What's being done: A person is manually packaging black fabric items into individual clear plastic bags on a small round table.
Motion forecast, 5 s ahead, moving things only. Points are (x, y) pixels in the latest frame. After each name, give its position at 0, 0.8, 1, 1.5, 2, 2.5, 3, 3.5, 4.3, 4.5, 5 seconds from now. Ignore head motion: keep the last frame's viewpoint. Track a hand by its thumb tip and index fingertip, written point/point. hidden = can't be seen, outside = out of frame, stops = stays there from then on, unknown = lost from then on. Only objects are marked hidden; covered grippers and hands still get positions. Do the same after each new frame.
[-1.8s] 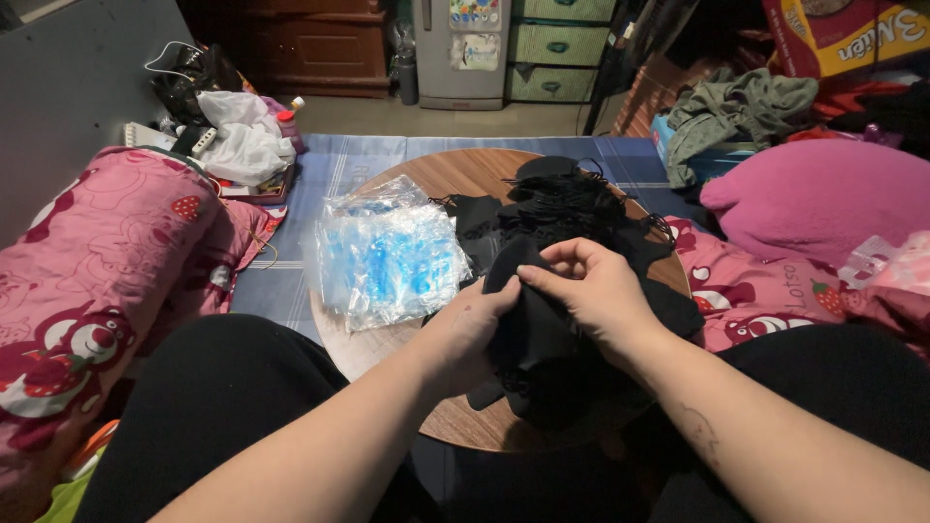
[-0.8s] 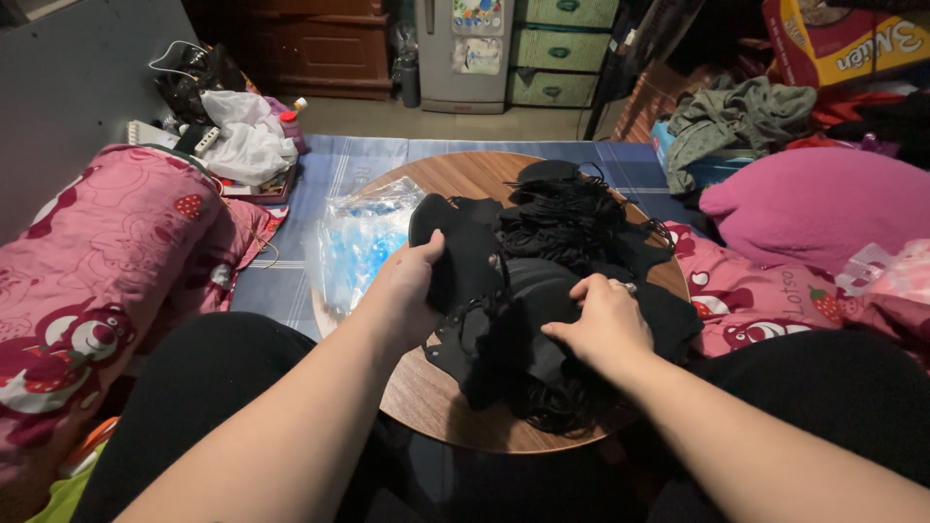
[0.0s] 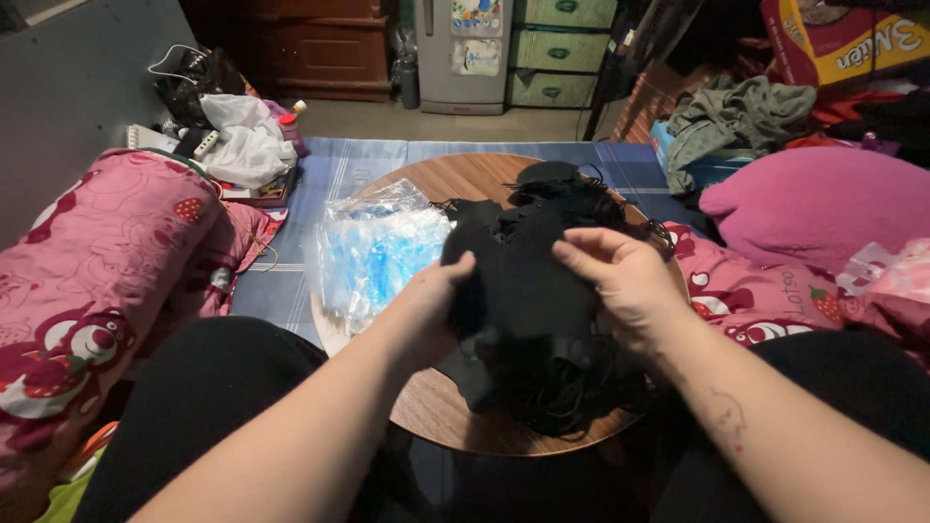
stack of black fabric masks: (477, 276) (519, 317) (520, 316) (520, 314) (441, 254) (444, 255) (448, 258) (450, 260) (467, 278) (492, 297) (497, 312)
black fabric mask: (535, 283) (531, 314) hidden hidden hidden hidden hidden hidden hidden hidden hidden
black fabric mask: hidden hidden hidden hidden (545, 315) (544, 314) (544, 315) (544, 314) (535, 297) (538, 301) (552, 308)
left hand: (487, 240)/(489, 249) (527, 242)/(535, 281) (534, 259)/(531, 279) (526, 267)/(527, 277) (436, 217)/(437, 232) (440, 213)/(443, 229) (441, 217)/(443, 232) (443, 217)/(444, 233) (474, 241)/(475, 257) (522, 263)/(518, 277) (531, 271)/(527, 285)
right hand: (555, 244)/(565, 234) (525, 282)/(539, 267) (525, 281)/(538, 267) (527, 279)/(541, 266) (540, 328)/(578, 296) (548, 333)/(585, 287) (550, 330)/(583, 285) (552, 330)/(585, 289) (558, 258)/(559, 245) (550, 259)/(551, 249) (554, 252)/(557, 254)

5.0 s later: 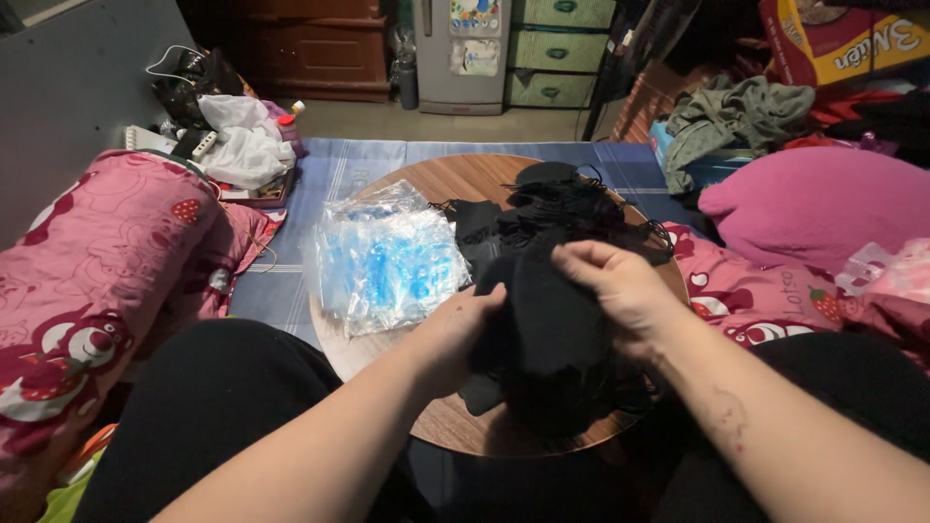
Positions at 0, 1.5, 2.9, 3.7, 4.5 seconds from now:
stack of black fabric masks: (497, 312) (510, 297) (447, 258) stops
left hand: (530, 272)/(526, 285) (513, 254)/(514, 261) (452, 218)/(446, 232) stops
right hand: (554, 253)/(557, 254) (547, 271)/(562, 272) (557, 325)/(587, 282) (558, 326)/(587, 285) (550, 322)/(564, 297)

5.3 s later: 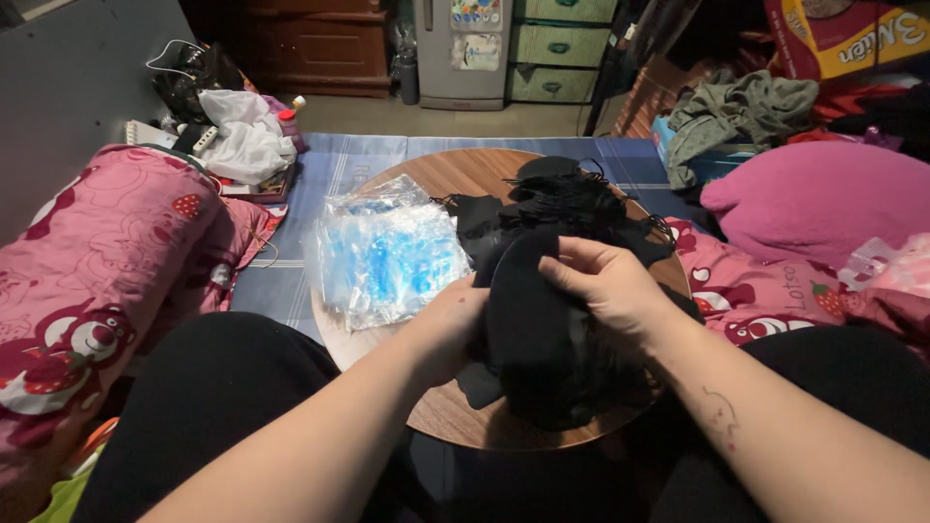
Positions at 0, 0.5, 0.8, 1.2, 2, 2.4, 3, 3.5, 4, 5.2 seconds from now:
stack of black fabric masks: (487, 291) (514, 313) (521, 312) (526, 314) (499, 280) (425, 239) (437, 248) (441, 249) (439, 250) (515, 317)
left hand: (534, 290)/(529, 285) (528, 252)/(542, 285) (538, 252)/(553, 286) (545, 277)/(546, 291) (497, 232)/(492, 251) (417, 199)/(420, 226) (438, 204)/(433, 233) (455, 206)/(447, 234) (437, 215)/(433, 232) (518, 229)/(548, 280)
right hand: (524, 263)/(527, 245) (527, 284)/(545, 263) (530, 284)/(547, 267) (530, 285)/(553, 273) (563, 264)/(564, 259) (561, 313)/(582, 284) (563, 314)/(579, 283) (564, 314)/(575, 284) (565, 277)/(583, 260) (537, 263)/(557, 249)

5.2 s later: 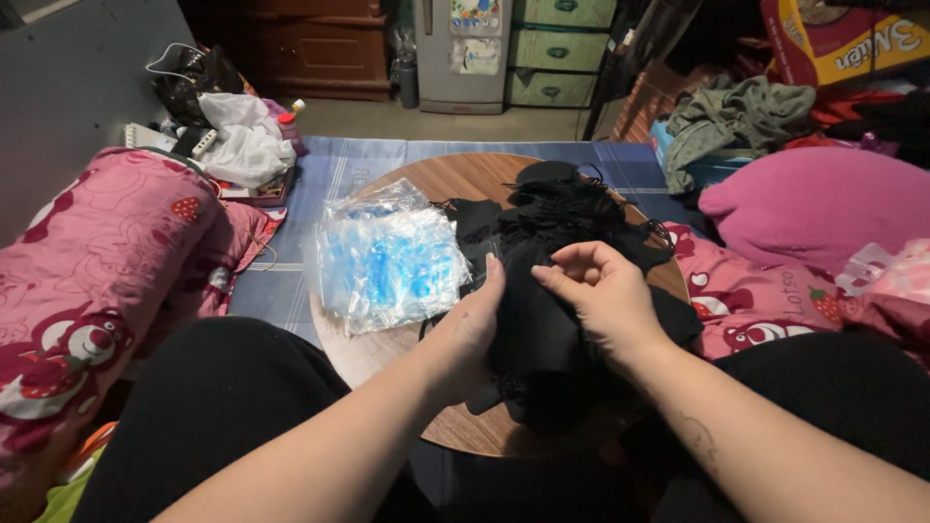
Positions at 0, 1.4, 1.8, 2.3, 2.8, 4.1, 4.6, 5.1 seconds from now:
stack of black fabric masks: (516, 323) (466, 260) (437, 252) (446, 258) (448, 258) (484, 280) (502, 312) (532, 320)
left hand: (519, 236)/(549, 286) (458, 216)/(464, 242) (419, 212)/(433, 236) (434, 208)/(441, 242) (441, 210)/(441, 243) (503, 236)/(500, 252) (534, 256)/(546, 289) (556, 295)/(548, 299)
right hand: (538, 268)/(558, 254) (569, 271)/(579, 269) (556, 326)/(576, 296) (557, 326)/(575, 297) (558, 326)/(573, 295) (555, 249)/(556, 239) (533, 271)/(546, 255) (534, 275)/(560, 268)

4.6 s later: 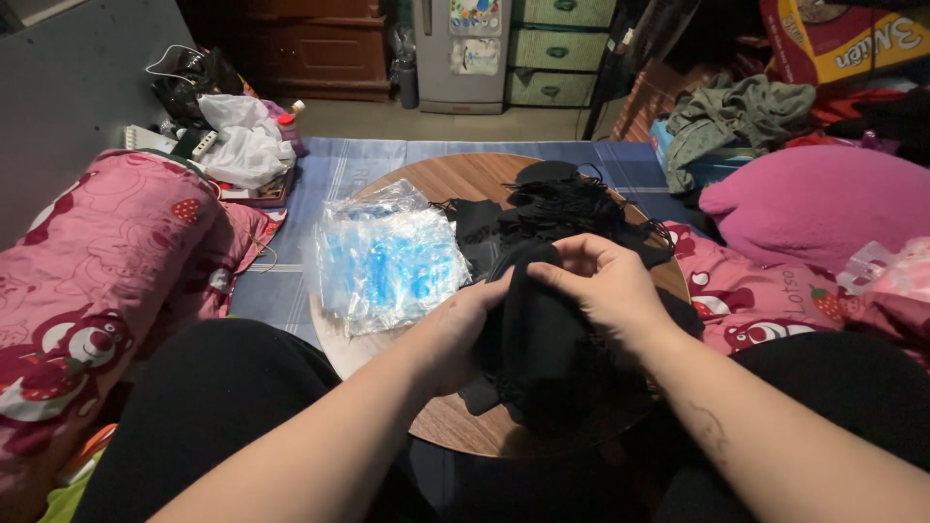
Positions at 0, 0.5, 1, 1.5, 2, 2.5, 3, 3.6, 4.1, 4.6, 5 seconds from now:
stack of black fabric masks: (501, 312) (532, 320) (515, 295) (461, 252) (441, 249) (444, 252) (435, 253) (491, 290) (510, 322) (534, 321) (517, 303)
left hand: (533, 256)/(546, 289) (555, 295)/(548, 299) (518, 256)/(520, 260) (451, 225)/(461, 234) (430, 221)/(443, 230) (439, 221)/(450, 235) (430, 223)/(429, 238) (525, 287)/(517, 281) (537, 279)/(539, 302) (547, 289)/(536, 289) (534, 267)/(524, 267)
right hand: (533, 271)/(546, 254) (534, 275)/(560, 268) (530, 269)/(539, 280) (560, 286)/(572, 280) (558, 324)/(573, 296) (559, 324)/(574, 298) (565, 287)/(582, 275) (546, 255)/(552, 250) (533, 268)/(547, 265) (532, 272)/(548, 269) (522, 276)/(534, 286)

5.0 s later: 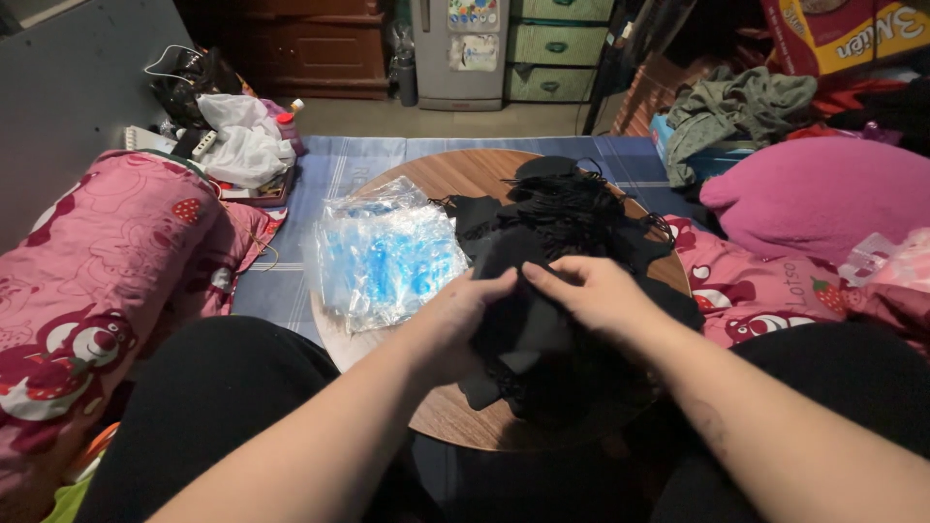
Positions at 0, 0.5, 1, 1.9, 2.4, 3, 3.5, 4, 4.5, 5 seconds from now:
stack of black fabric masks: (517, 298) (449, 247) (434, 243) (488, 284) (520, 319) (530, 319) (518, 293) (515, 299) stops
left hand: (534, 261)/(524, 261) (444, 218)/(445, 231) (433, 208)/(431, 228) (527, 274)/(517, 273) (529, 254)/(538, 291) (546, 285)/(534, 287) (533, 260)/(522, 266) (550, 267)/(524, 289) (385, 302)/(375, 302) (367, 303)/(360, 306)
right hand: (522, 271)/(534, 280) (556, 294)/(567, 272) (560, 323)/(576, 298) (532, 266)/(546, 258) (533, 265)/(553, 261) (530, 270)/(553, 263) (531, 265)/(543, 267) (515, 284)/(521, 288) (533, 285)/(544, 287) (532, 289)/(543, 291)

